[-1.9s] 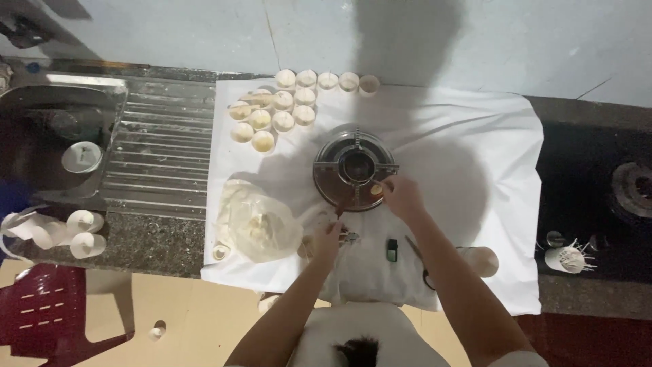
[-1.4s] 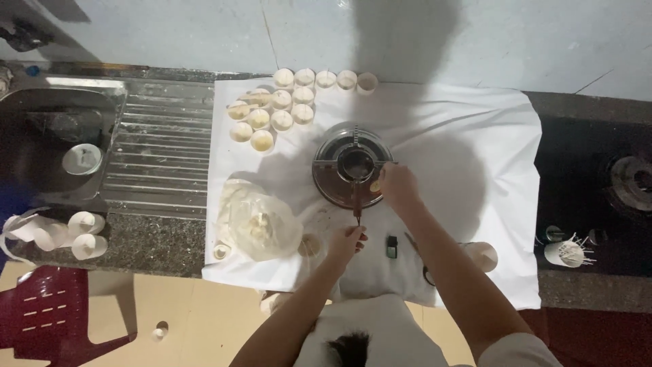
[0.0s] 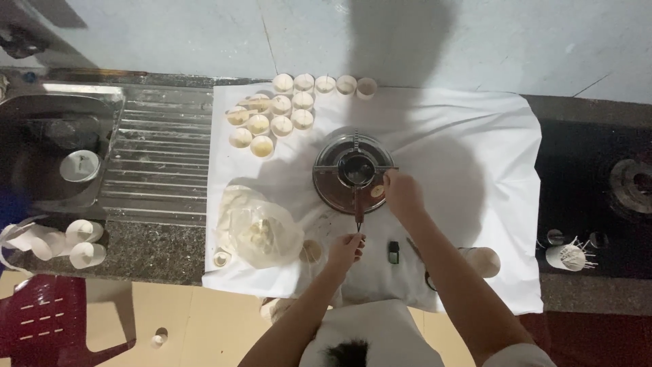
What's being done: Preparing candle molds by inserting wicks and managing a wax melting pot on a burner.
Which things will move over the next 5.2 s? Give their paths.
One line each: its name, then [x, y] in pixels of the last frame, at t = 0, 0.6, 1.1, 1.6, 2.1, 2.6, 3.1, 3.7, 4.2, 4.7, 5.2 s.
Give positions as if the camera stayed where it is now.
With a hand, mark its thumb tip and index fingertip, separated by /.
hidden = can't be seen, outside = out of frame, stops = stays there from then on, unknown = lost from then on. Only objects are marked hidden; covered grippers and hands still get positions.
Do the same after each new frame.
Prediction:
metal spoon: [374, 175] [378, 178] [377, 177] [374, 179] [376, 174] [374, 179] [375, 186] [371, 190] [370, 183] [373, 179] [372, 173]
right hand: [388, 176]/[387, 179] [391, 181]/[391, 183] [392, 178]/[392, 181] [386, 178]/[384, 180] [389, 176]/[388, 178] [388, 190]/[384, 181] [383, 193]/[384, 186] [378, 200]/[379, 197] [380, 195]/[379, 190] [383, 190]/[383, 189] [382, 185]/[383, 183]

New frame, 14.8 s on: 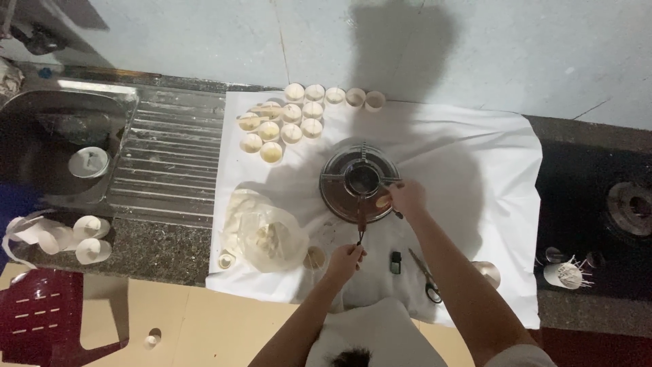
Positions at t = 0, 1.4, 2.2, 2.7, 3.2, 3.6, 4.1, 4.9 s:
right hand: [390, 186]/[388, 196] [397, 185]/[396, 195] [392, 188]/[392, 196] [395, 186]/[395, 195] [389, 186]/[390, 196] [399, 185]/[398, 195] [391, 195]/[391, 194] [378, 188]/[377, 186]

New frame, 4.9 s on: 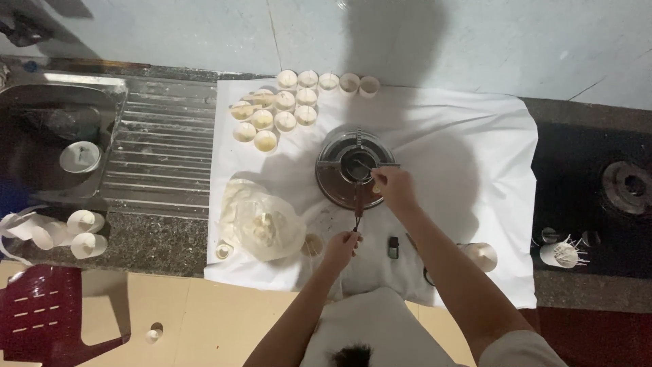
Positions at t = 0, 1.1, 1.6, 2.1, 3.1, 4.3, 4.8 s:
metal spoon: [367, 168] [380, 173] [378, 175] [378, 178] [411, 236] [426, 233] [413, 237]
small dark bottle with green label: [393, 250] [393, 250] [393, 250] [393, 250] [393, 250] [405, 246] [362, 274]
small black bottle cap: [393, 241] [393, 241] [393, 241] [393, 241] [393, 241] [405, 241] [364, 267]
left hand: [355, 234]/[360, 239] [378, 224]/[379, 225] [359, 230]/[363, 233] [350, 234]/[353, 236] [319, 300]/[322, 306] [408, 251]/[404, 256] [375, 280]/[372, 279]
right hand: [374, 173]/[373, 171] [393, 175]/[396, 176] [391, 178]/[392, 179] [387, 183]/[388, 182] [426, 263]/[422, 261] [431, 261]/[425, 259] [413, 261]/[410, 263]

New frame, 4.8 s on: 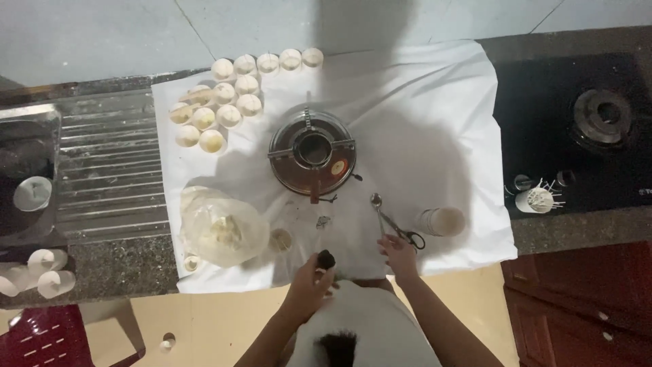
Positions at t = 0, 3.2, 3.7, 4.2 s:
small dark bottle with green label: [324, 265] [302, 264] [312, 245] [322, 227]
small black bottle cap: [326, 258] [363, 242] [360, 243] [357, 245]
left hand: [335, 270]/[335, 269] [293, 255]/[285, 277] unknown
right hand: [383, 239]/[382, 241] [351, 246]/[357, 237] unknown

